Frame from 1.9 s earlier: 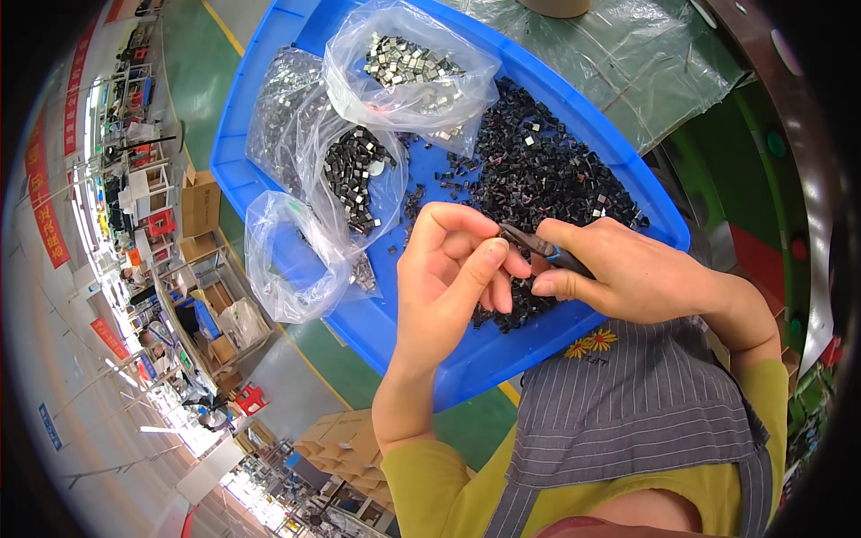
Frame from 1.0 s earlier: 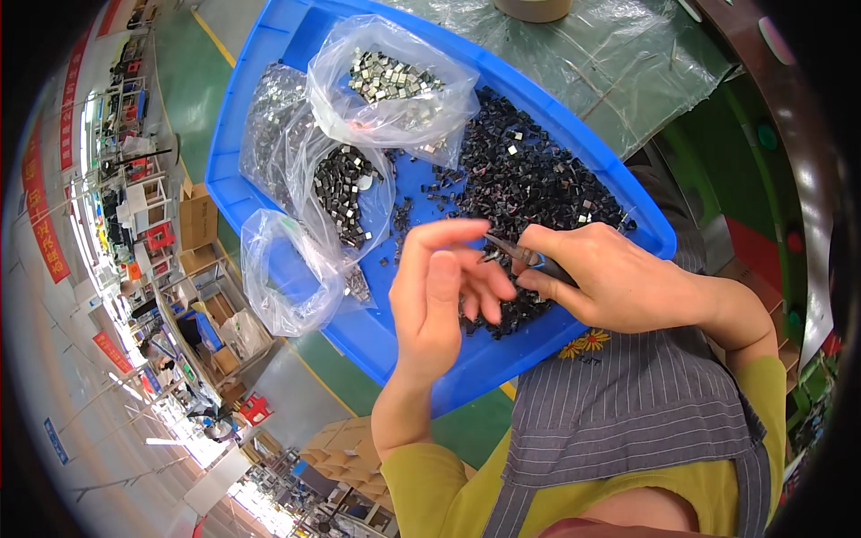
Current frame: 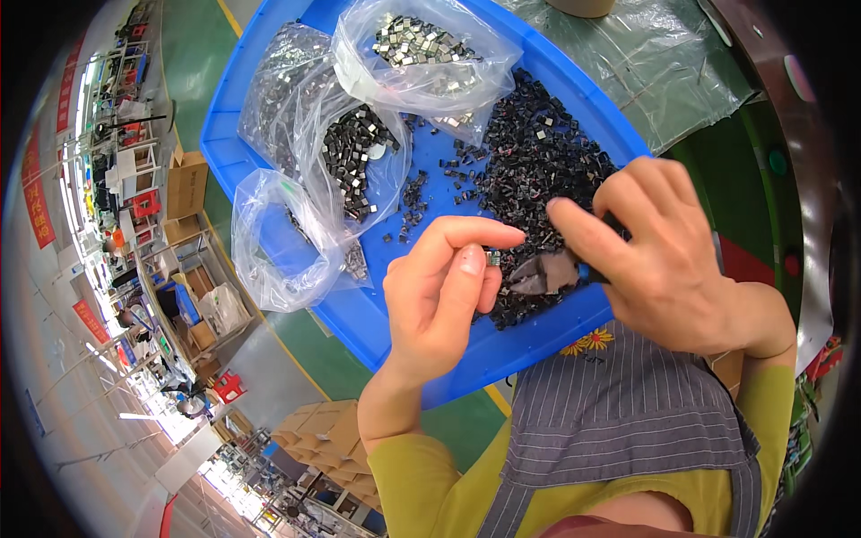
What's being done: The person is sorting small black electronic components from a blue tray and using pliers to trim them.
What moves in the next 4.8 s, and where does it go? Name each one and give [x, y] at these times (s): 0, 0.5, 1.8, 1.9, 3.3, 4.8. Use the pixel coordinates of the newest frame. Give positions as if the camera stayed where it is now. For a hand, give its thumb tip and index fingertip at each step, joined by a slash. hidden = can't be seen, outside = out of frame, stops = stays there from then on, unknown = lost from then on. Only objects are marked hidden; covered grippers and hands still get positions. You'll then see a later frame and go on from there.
cutting pliers with black and blue handles: [561, 270] [557, 257] [553, 268] [554, 268] [553, 252] [549, 236]
small black and silver electronic component: [494, 257] [500, 271] [505, 276] [505, 275] [499, 258] [491, 242]
left hand: [468, 240]/[506, 226] [479, 254]/[516, 228] [488, 255]/[528, 234] [486, 255]/[526, 236] [485, 250]/[512, 213] [465, 232]/[505, 210]
right hand: [604, 252]/[568, 207] [605, 237]/[569, 194] [601, 246]/[584, 214] [600, 247]/[583, 215] [606, 235]/[574, 197] [586, 226]/[578, 206]

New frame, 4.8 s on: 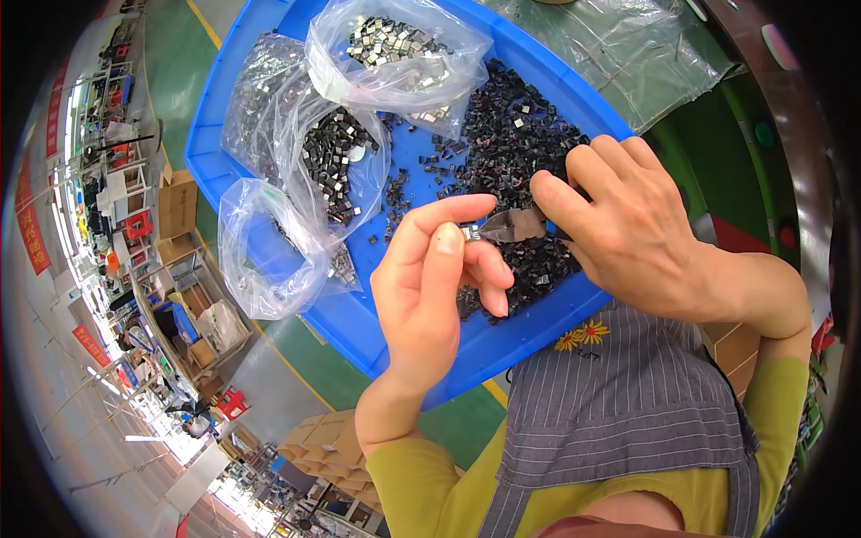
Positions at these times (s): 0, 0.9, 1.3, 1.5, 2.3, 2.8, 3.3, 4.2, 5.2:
cutting pliers with black and blue handles: [531, 223] [534, 233] [535, 236] [536, 239] [533, 230] [537, 231] [537, 244] [538, 229] [526, 229]
left hand: [443, 224]/[483, 199] [459, 233]/[490, 209] [467, 235]/[498, 211] [467, 235]/[502, 213] [451, 227]/[493, 209] [464, 237]/[485, 202] [451, 236]/[480, 207] [479, 244]/[486, 203] [443, 230]/[474, 210]
right hand: [570, 210]/[559, 190] [585, 212]/[557, 182] [582, 221]/[569, 198] [580, 222]/[577, 210] [576, 222]/[566, 210] [576, 230]/[571, 211] [531, 279]/[549, 244] [587, 220]/[576, 204] [564, 217]/[550, 195]

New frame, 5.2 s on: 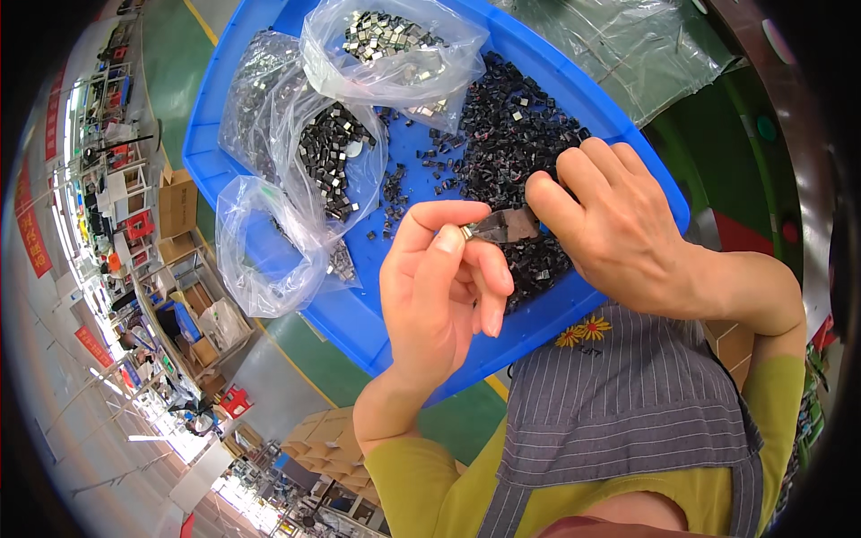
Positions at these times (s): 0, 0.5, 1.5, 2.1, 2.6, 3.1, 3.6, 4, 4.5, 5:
cutting pliers with black and blue handles: [525, 223] [535, 220] [537, 227] [538, 224] [531, 221] [544, 248] [540, 230] [539, 223] stops
left hand: [440, 225]/[471, 205] [450, 223]/[483, 201] [450, 222]/[488, 207] [457, 232]/[475, 201] [468, 239]/[466, 196] [469, 249]/[476, 205] [467, 242]/[471, 200] [465, 241]/[466, 197] [464, 236]/[473, 195] [474, 240]/[485, 197]
right hand: [563, 211]/[549, 189] [581, 224]/[555, 191] [581, 216]/[568, 194] [570, 235]/[564, 205] [561, 235]/[558, 206] [548, 285]/[569, 254] [547, 256]/[559, 224] [562, 239]/[556, 207] [587, 209]/[563, 180] [576, 223]/[562, 198]

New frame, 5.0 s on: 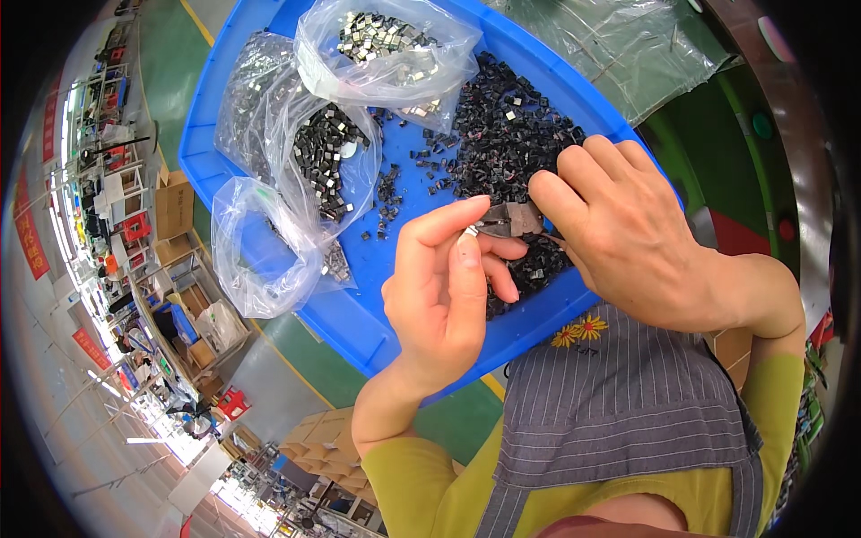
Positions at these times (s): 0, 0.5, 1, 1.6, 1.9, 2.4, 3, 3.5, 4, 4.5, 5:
cutting pliers with black and blue handles: [530, 219] [529, 224] [534, 229] [535, 213] [523, 216] [516, 218] [514, 223] [528, 232] [545, 231] [530, 227] [522, 229]
small black and silver electronic component: [471, 231] [473, 235] [472, 231] [462, 227] [462, 223] [464, 225] [456, 228] [459, 230] [455, 220] [465, 230] [461, 233]
left hand: [466, 239]/[477, 196] [465, 240]/[479, 201] [462, 240]/[467, 192] [447, 240]/[449, 194] [453, 238]/[445, 196] [465, 245]/[448, 199] [455, 240]/[446, 196] [454, 243]/[451, 188] [449, 229]/[451, 187] [461, 242]/[471, 194] [462, 242]/[461, 189]
right hand: [569, 222]/[555, 197] [564, 219]/[560, 208] [536, 262]/[551, 227] [555, 231]/[537, 192] [554, 227]/[524, 177] [544, 230]/[516, 175] [527, 237]/[536, 215] [530, 255]/[536, 229] [577, 240]/[548, 206] [584, 217]/[548, 189] [565, 226]/[553, 209]

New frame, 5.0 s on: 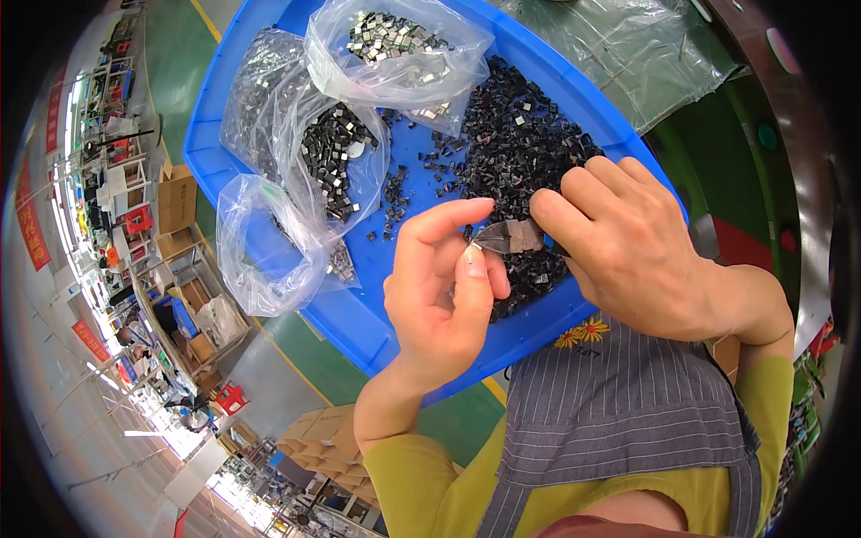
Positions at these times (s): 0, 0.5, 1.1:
left hand: [471, 247]/[471, 195] [462, 252]/[441, 163] [472, 244]/[461, 167]
right hand: [572, 233]/[561, 217] [525, 284]/[516, 275] [520, 286]/[513, 267]

